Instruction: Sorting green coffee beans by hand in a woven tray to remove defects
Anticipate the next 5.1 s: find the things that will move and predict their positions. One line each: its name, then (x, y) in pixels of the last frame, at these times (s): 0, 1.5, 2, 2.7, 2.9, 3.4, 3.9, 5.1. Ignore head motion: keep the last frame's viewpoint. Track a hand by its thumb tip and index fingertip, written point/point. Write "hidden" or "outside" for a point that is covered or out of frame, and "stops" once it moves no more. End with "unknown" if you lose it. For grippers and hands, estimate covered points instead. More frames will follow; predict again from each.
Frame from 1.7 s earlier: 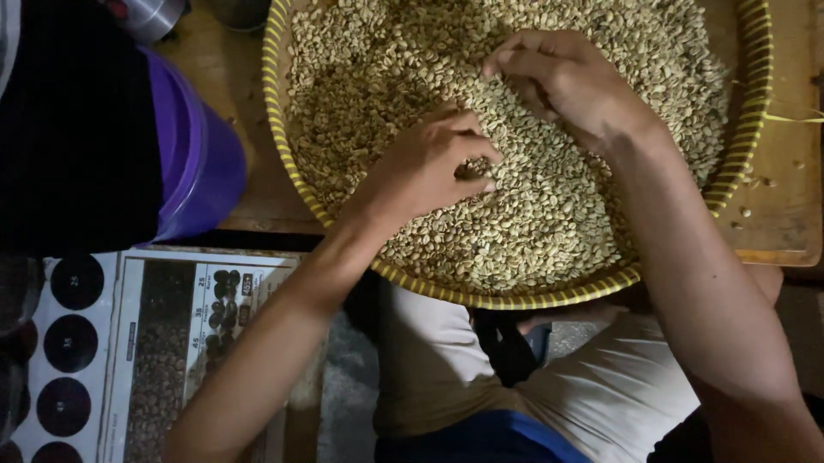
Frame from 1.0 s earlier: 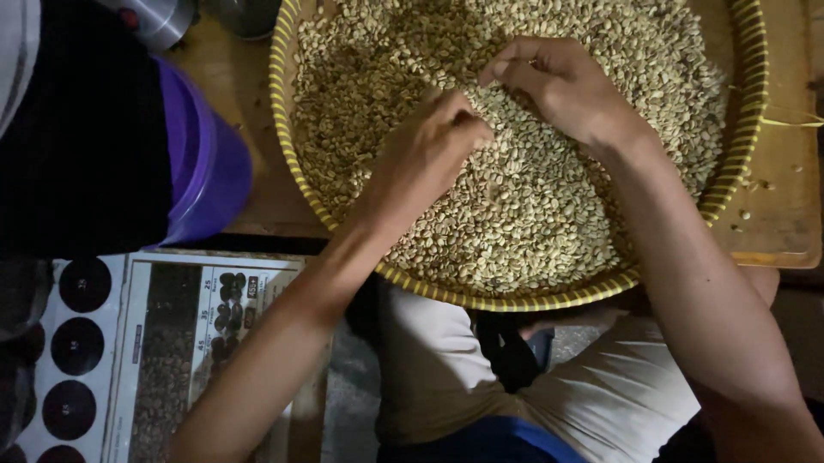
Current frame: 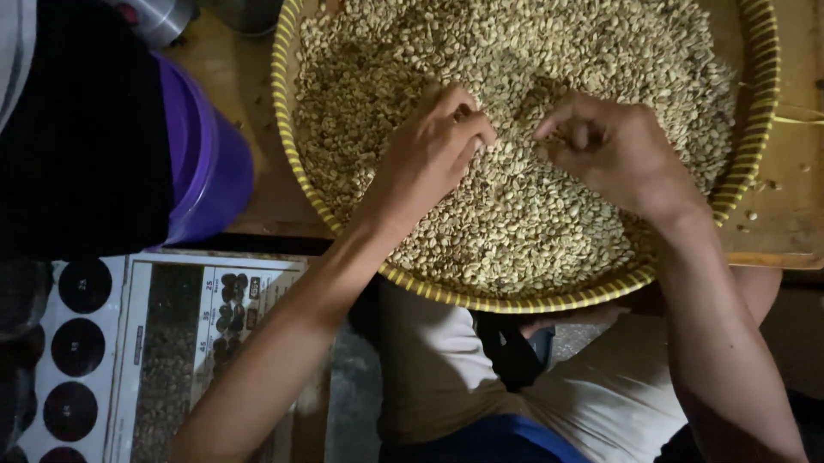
left hand: (469, 139)/(480, 140) (477, 151)/(476, 146) (485, 158)/(478, 146) (490, 157)/(495, 137) (561, 291)/(583, 162) (477, 110)/(516, 74) (461, 80)/(463, 42) (489, 159)/(486, 143)
right hand: (553, 160)/(541, 142) (460, 254)/(445, 245) (504, 218)/(490, 220) (666, 103)/(680, 151) (705, 99)/(706, 143) (702, 115)/(707, 155) (686, 115)/(684, 152) (496, 17)/(508, 66)

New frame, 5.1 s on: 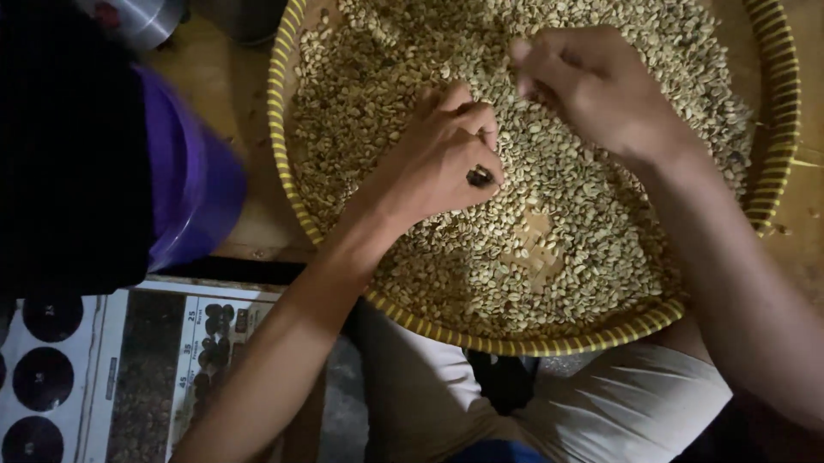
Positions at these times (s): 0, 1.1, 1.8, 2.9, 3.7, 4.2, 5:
left hand: (498, 191)/(496, 174) (510, 198)/(494, 191) (503, 115)/(490, 96) (502, 188)/(485, 180) (524, 128)/(493, 116) (511, 211)/(504, 214) (516, 136)/(506, 135)
right hand: (519, 49)/(527, 100) (517, 79)/(551, 132) (513, 98)/(520, 141) (547, 61)/(587, 110) (521, 91)/(528, 131) (561, 43)/(584, 86) (503, 117)/(511, 160)

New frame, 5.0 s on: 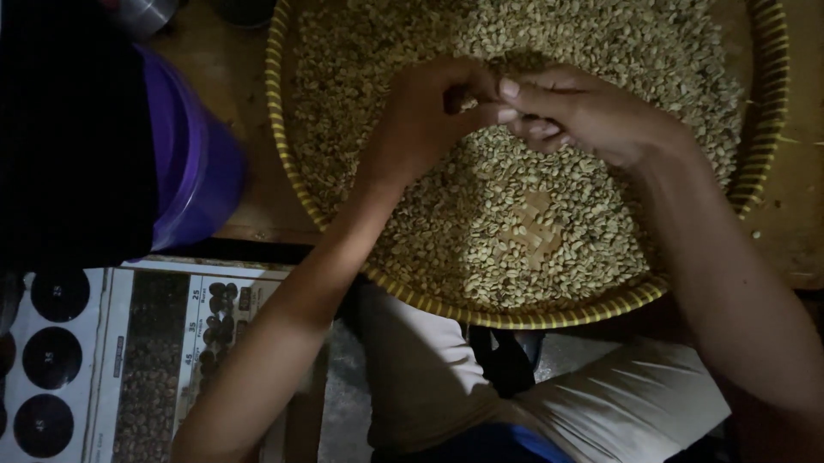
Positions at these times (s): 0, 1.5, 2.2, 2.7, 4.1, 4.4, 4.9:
left hand: (512, 109)/(501, 109) (516, 123)/(544, 115) (500, 154)/(499, 164) (503, 174)/(502, 174) (502, 197)/(503, 187) (513, 189)/(515, 192) (501, 106)/(495, 102)
right hand: (499, 92)/(507, 135) (553, 35)/(528, 48) (588, 8)/(605, 38) (560, 17)/(574, 55) (530, 51)/(526, 87) (522, 54)/(524, 89) (520, 48)/(543, 99)

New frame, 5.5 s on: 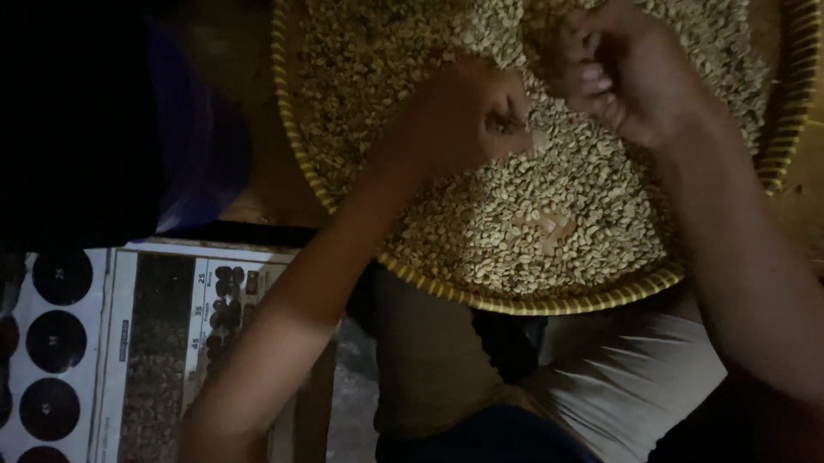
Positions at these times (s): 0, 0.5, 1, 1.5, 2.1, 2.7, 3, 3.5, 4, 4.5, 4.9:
left hand: (540, 144)/(518, 121) (471, 47)/(478, 33) (483, 68)/(475, 43) (563, 149)/(554, 158) (555, 117)/(556, 127) (525, 128)/(532, 122) (517, 100)/(523, 84) (484, 74)/(498, 60) (439, 38)/(445, 23) (449, 45)/(447, 25) (533, 138)/(477, 64)
right hand: (573, 28)/(582, 55) (590, 7)/(603, 27) outside/(555, 3) outside/(681, 6) outside outside outside (583, 19)/(603, 41) (494, 90)/(498, 115) (513, 33)/(542, 67) outside

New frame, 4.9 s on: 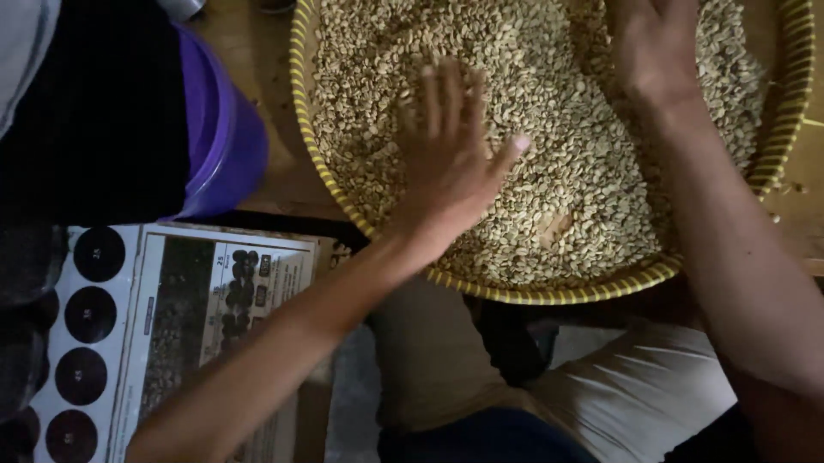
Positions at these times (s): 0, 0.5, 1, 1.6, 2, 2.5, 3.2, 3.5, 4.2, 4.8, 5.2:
left hand: (524, 133)/(472, 66) (576, 64)/outside (487, 46)/outside (445, 76)/(454, 60) (444, 58)/(468, 41) (431, 74)/(442, 43) (482, 112)/(481, 99) (504, 199)/(507, 155) (449, 71)/(465, 66) (417, 57)/(427, 39) (425, 65)/(430, 47)
right hand: outside outside (510, 41)/(529, 80) (492, 126)/(480, 118) (482, 132)/(471, 131) (523, 64)/(505, 61) (553, 136)/(538, 132) (523, 109)/(514, 96) (502, 117)/(502, 99) (487, 119)/(478, 103) (491, 140)/(481, 128)

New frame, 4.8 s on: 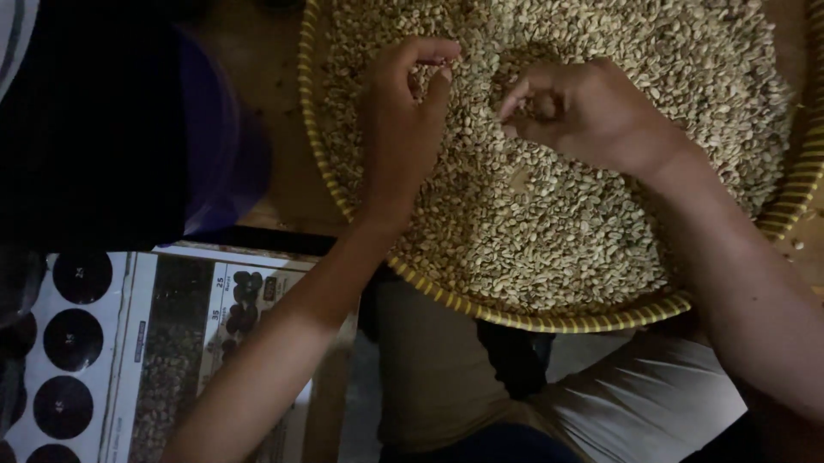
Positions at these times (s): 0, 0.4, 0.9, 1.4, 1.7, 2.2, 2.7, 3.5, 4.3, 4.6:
left hand: (441, 72)/(453, 52) (447, 80)/(455, 61) (453, 81)/(458, 62) (452, 83)/(457, 64) (454, 83)/(459, 64) (459, 82)/(466, 68) (479, 93)/(486, 82) (481, 107)/(476, 95) (476, 113)/(486, 103) (477, 137)/(487, 116)
right hand: (510, 138)/(502, 121) (512, 160)/(503, 147) (525, 156)/(500, 154) (502, 158)/(483, 153) (507, 141)/(495, 133) (537, 116)/(519, 115) (557, 156)/(542, 145) (542, 136)/(515, 139) (524, 141)/(501, 136) (536, 125)/(514, 123)

